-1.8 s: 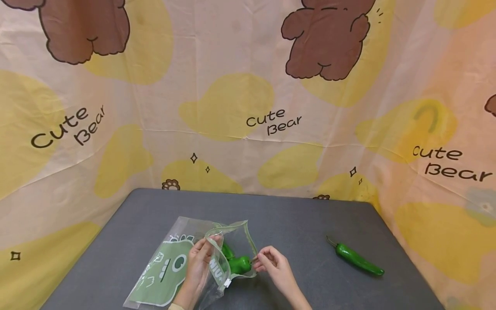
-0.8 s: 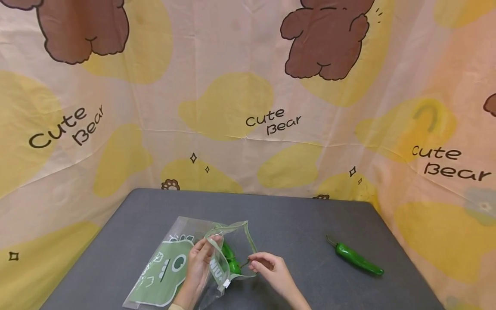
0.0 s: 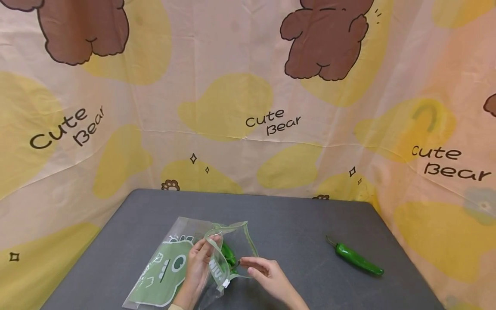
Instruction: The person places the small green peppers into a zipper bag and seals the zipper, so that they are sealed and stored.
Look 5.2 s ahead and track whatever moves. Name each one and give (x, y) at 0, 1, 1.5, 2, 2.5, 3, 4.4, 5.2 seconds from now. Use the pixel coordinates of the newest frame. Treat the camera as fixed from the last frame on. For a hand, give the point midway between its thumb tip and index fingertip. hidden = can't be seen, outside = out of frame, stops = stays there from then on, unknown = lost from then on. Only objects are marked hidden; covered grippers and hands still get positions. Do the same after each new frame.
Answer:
right hand: (242, 265) (246, 262) (258, 255) (268, 248) (282, 243) (298, 238) (333, 248) (346, 256)

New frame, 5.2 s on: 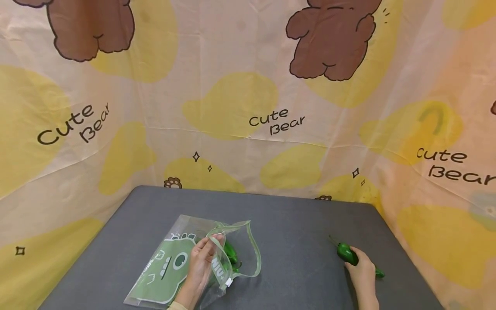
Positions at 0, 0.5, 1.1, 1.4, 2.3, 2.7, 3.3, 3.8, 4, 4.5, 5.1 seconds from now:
small green pepper: (357, 260) (356, 263) (354, 257) (349, 252) (334, 251) (328, 251) (313, 252) (307, 253) (304, 251) (297, 246) (283, 246)
right hand: (347, 257) (346, 259) (346, 255) (345, 249) (333, 246) (327, 247) (312, 248) (306, 248) (303, 247) (300, 242) (290, 243)

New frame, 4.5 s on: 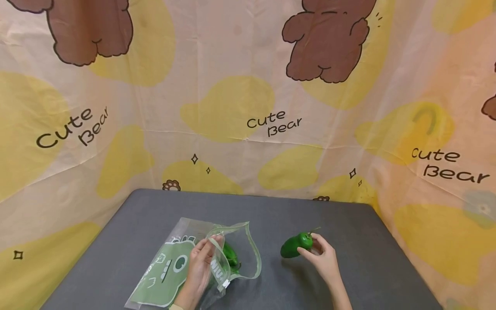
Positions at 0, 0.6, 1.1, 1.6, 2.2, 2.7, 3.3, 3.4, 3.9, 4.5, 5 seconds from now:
small green pepper: (295, 245) (282, 245) (268, 248) (257, 252) (248, 256) (243, 256) (236, 254) (235, 253) (232, 256) (225, 254) (222, 253)
right hand: (299, 242) (288, 244) (274, 249) (264, 253) (255, 256) (253, 256) (244, 252) (243, 252) (244, 255) (239, 254) (232, 253)

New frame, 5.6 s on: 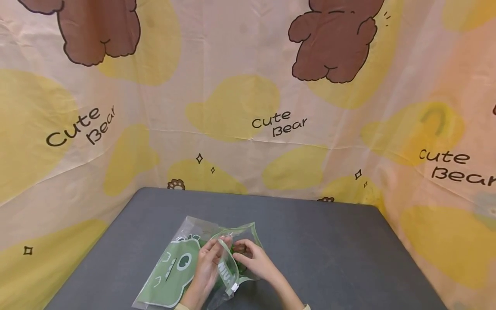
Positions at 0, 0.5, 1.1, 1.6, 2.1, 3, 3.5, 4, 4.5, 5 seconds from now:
clear zipper bag with green dinosaur print: (201, 263) (204, 263) (207, 266) (207, 269) (208, 271) stops
small green pepper: (224, 257) hidden hidden (223, 276) stops
left hand: (219, 241) (224, 244) (241, 253) (249, 261) (257, 268) (264, 280) outside stops
right hand: (231, 249) (244, 242) (263, 246) (255, 288) (261, 300) outside outside outside outside (267, 296)

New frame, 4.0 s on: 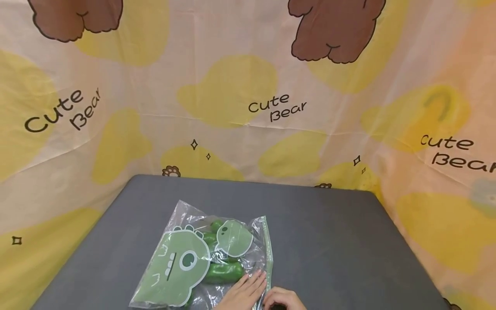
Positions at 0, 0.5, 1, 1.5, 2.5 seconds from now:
right hand: outside (262, 299) (264, 284) (264, 264) (264, 240)

